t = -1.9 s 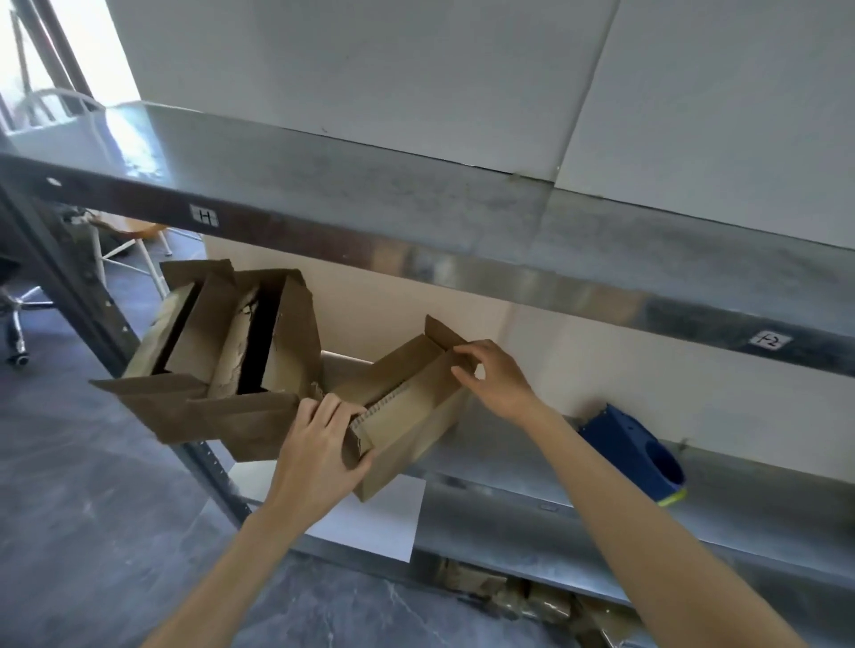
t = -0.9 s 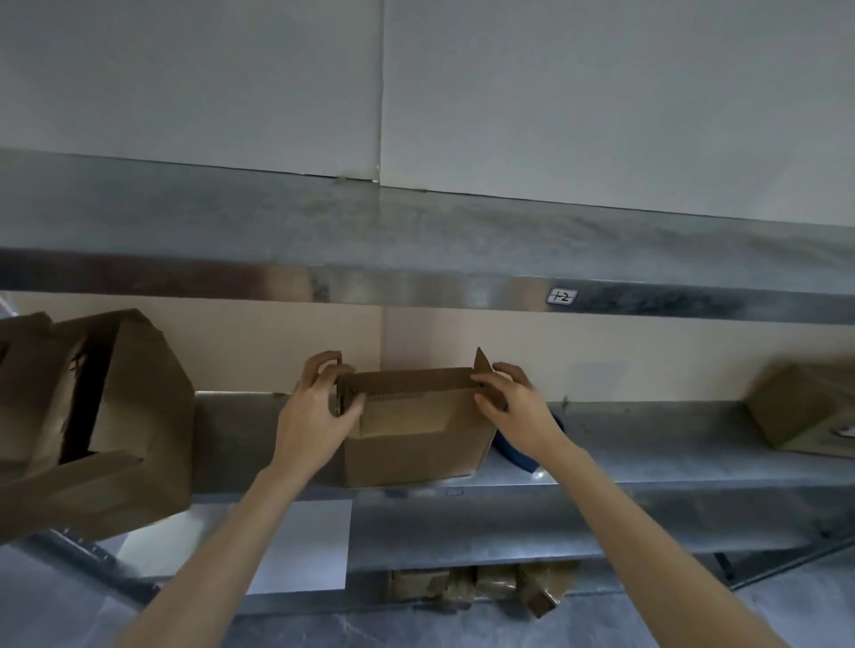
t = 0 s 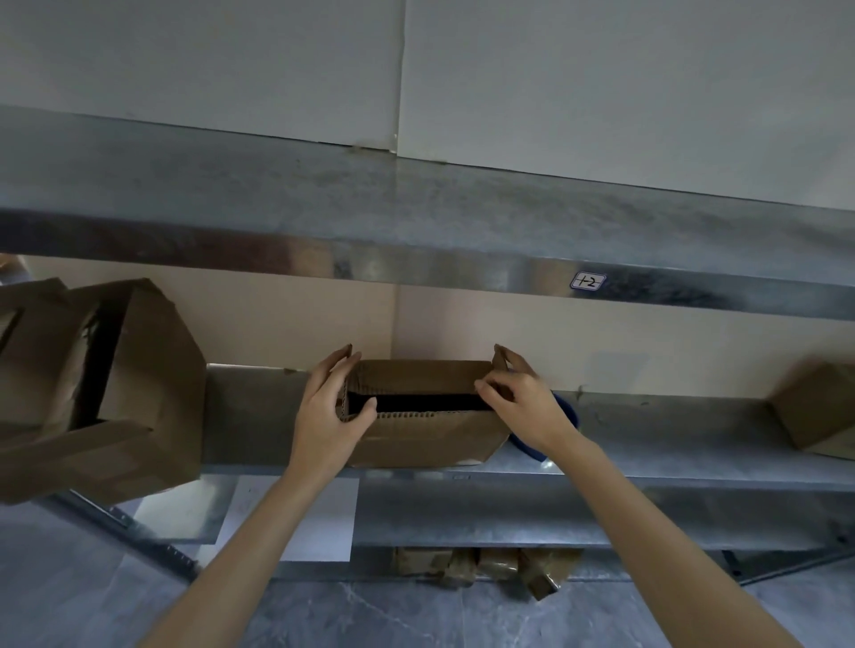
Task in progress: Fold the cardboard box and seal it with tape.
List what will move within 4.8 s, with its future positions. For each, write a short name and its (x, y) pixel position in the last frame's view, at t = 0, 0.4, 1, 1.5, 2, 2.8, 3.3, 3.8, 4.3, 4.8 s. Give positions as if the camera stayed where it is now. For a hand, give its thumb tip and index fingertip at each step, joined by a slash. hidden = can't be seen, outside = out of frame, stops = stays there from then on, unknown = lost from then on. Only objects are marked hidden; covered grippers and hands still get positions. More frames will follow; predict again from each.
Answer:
small brown cardboard box: (425, 413) (421, 418) (419, 419) (425, 407) (420, 413) (425, 406) (429, 406) (447, 402) (454, 397) (454, 400)
blue tape dispenser: (558, 420) (558, 420) (558, 420) (558, 420) (558, 420) (558, 420) (558, 420) (533, 404) (534, 403) (557, 395)
left hand: (373, 399)/(361, 353) (374, 410)/(361, 361) (376, 407)/(356, 356) (381, 418)/(361, 362) (385, 431)/(371, 389) (389, 400)/(380, 352) (415, 401)/(405, 375) stops
right hand: (478, 383)/(476, 396) (480, 394)/(473, 398) (480, 398)/(478, 414) (491, 383)/(486, 363) (470, 394)/(459, 375) (470, 406)/(466, 367) (452, 395)/(452, 371) (522, 413)/(534, 384) (519, 424)/(525, 371) (541, 412)/(537, 371)

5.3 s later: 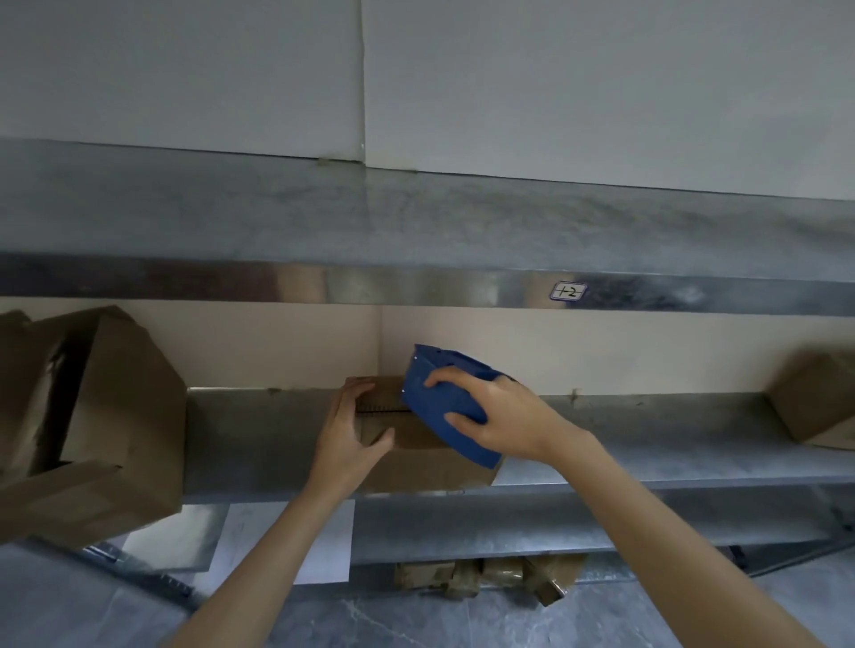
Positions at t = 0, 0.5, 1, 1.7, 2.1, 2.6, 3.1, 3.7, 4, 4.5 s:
small brown cardboard box: (412, 441) (393, 444) (390, 444) (379, 469) stops
blue tape dispenser: (454, 402) (316, 406) (238, 442) hidden hidden hidden hidden hidden (48, 418) (19, 398)
left hand: (392, 430)/(377, 388) (390, 432)/(363, 391) (388, 440)/(349, 372) (362, 392)/(381, 365) (360, 409)/(382, 399) (335, 400)/(341, 399) (319, 407)/(322, 403) (316, 402)/(320, 401) (319, 401)/(323, 400) (343, 403)/(329, 398)
right hand: (448, 410)/(430, 379) (428, 419)/(409, 387) (424, 413)/(413, 373) (422, 446)/(395, 404) (424, 466)/(391, 428) (402, 447)/(371, 411) (391, 423)/(368, 395) (396, 418)/(373, 387) (414, 423)/(389, 395) (417, 405)/(395, 378)

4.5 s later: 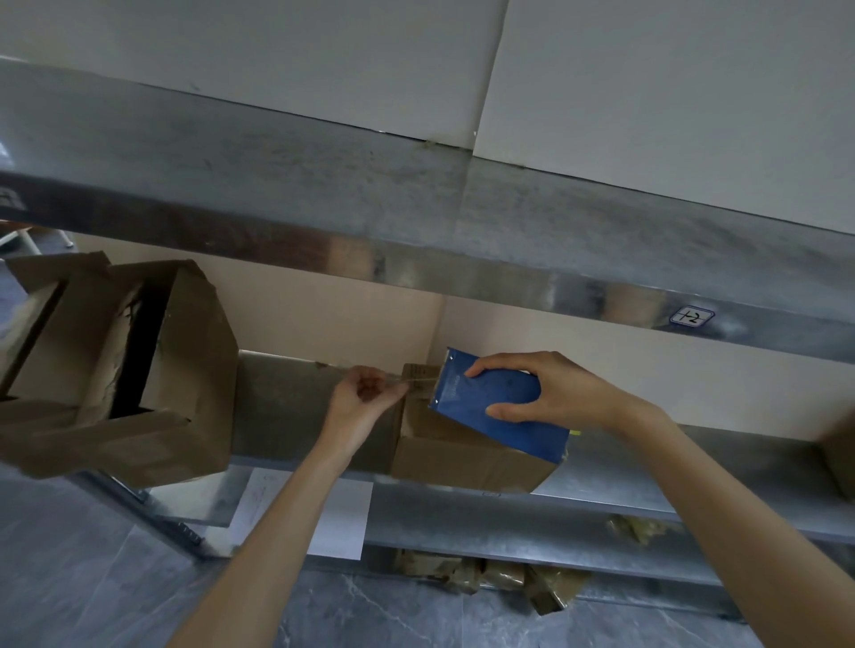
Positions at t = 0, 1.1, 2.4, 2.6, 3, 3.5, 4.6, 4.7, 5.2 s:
small brown cardboard box: (462, 448) (462, 448) (473, 452) (475, 454) (476, 454) (477, 456) (481, 454) (481, 455) (474, 454)
left hand: (400, 390)/(387, 383) (408, 406)/(390, 391) (405, 408)/(391, 391) (413, 399)/(403, 387) (415, 400)/(403, 389) (417, 413)/(400, 401) (430, 403)/(415, 370) (444, 427)/(425, 371) (455, 454)/(442, 357)
right hand: (489, 406)/(469, 375) (486, 406)/(467, 376) (481, 411)/(464, 376) (485, 413)/(468, 378) (486, 415)/(469, 381) (487, 416)/(471, 381) (490, 414)/(474, 379) (491, 413)/(474, 378) (496, 421)/(479, 385)

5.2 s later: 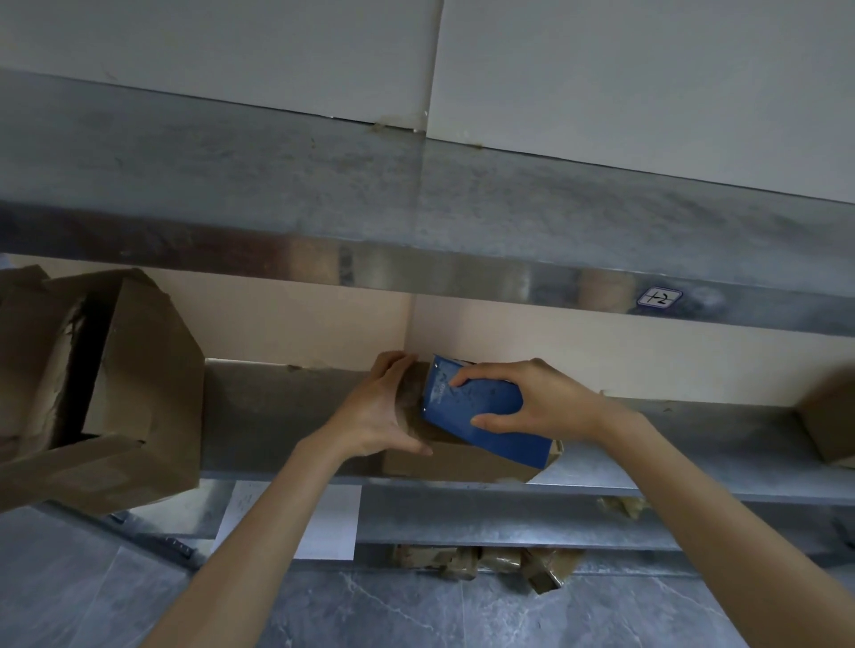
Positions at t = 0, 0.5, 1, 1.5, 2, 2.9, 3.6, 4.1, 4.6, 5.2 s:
small brown cardboard box: (452, 452) (414, 458) (408, 456) (422, 441) (459, 427) (464, 424) (467, 420) (472, 422) (477, 422) (489, 420)
blue tape dispenser: (486, 410) (468, 427) (473, 430) (501, 430) (585, 440) (601, 417) (600, 406) (602, 402) (604, 396) (631, 393)
left hand: (433, 452)/(415, 353) (431, 461)/(398, 352) (424, 462)/(410, 367) (429, 461)/(405, 359) (422, 464)/(404, 359) (428, 434)/(405, 360) (446, 441)/(415, 354) (448, 439)/(416, 357) (458, 447)/(426, 358) (465, 442)/(434, 360)
right hand: (470, 417)/(451, 380) (452, 438)/(429, 401) (460, 439)/(438, 403) (492, 440)/(466, 407) (579, 449)/(550, 414) (591, 426)/(568, 389) (588, 411)/(567, 377) (593, 407)/(567, 375) (596, 403)/(565, 374) (636, 395)/(593, 365)

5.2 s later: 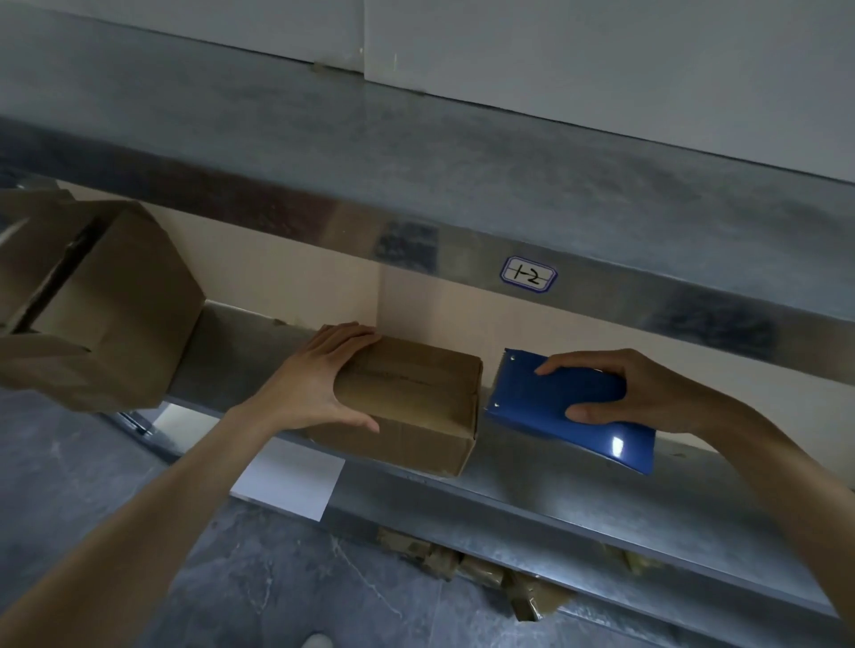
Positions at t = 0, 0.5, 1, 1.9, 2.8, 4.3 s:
small brown cardboard box: (403, 404) (406, 403) (406, 403) (404, 402) (402, 401) (383, 407)
blue tape dispenser: (570, 409) (597, 406) (582, 415) (590, 417) (540, 409) (520, 429)
left hand: (383, 423)/(381, 333) (382, 423)/(385, 333) (388, 414)/(385, 333) (387, 415)/(385, 330) (388, 414)/(386, 332) (367, 379)/(363, 344)
right hand: (569, 412)/(539, 369) (592, 409)/(567, 367) (577, 416)/(556, 377) (584, 416)/(562, 381) (504, 410)/(490, 384) (426, 397)/(455, 362)

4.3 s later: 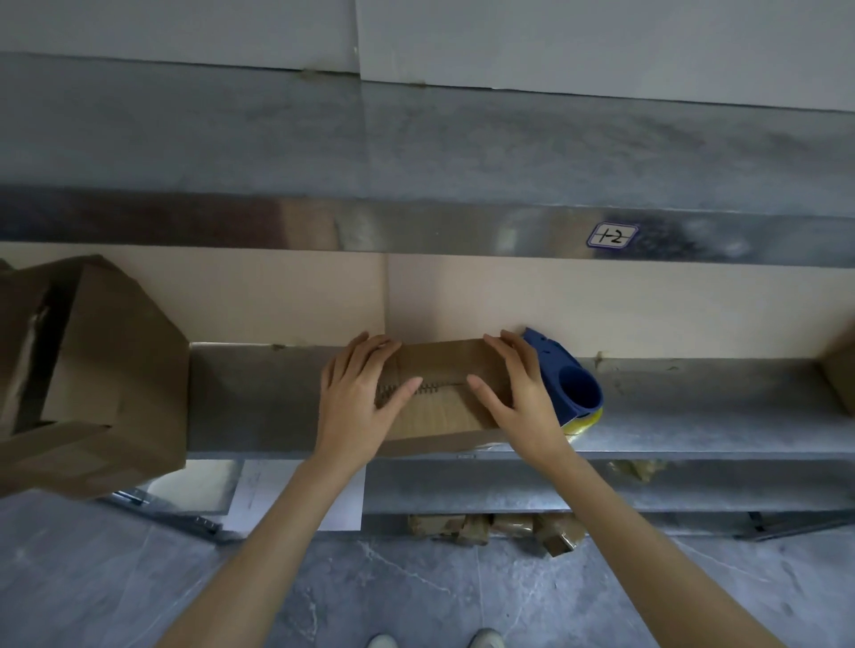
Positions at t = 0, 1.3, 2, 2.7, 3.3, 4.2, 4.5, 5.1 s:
left hand: (417, 374)/(396, 343) (395, 372)/(377, 332) (375, 371)/(363, 333) (400, 379)/(385, 325) (425, 370)/(398, 325) (401, 369)/(365, 328) (386, 377)/(368, 335) (378, 367)/(372, 333)
right hand: (474, 376)/(487, 337) (463, 369)/(479, 333) (476, 365)/(498, 324) (470, 370)/(491, 325) (445, 366)/(474, 320) (477, 363)/(497, 329) (482, 363)/(497, 333) (493, 359)/(497, 334)

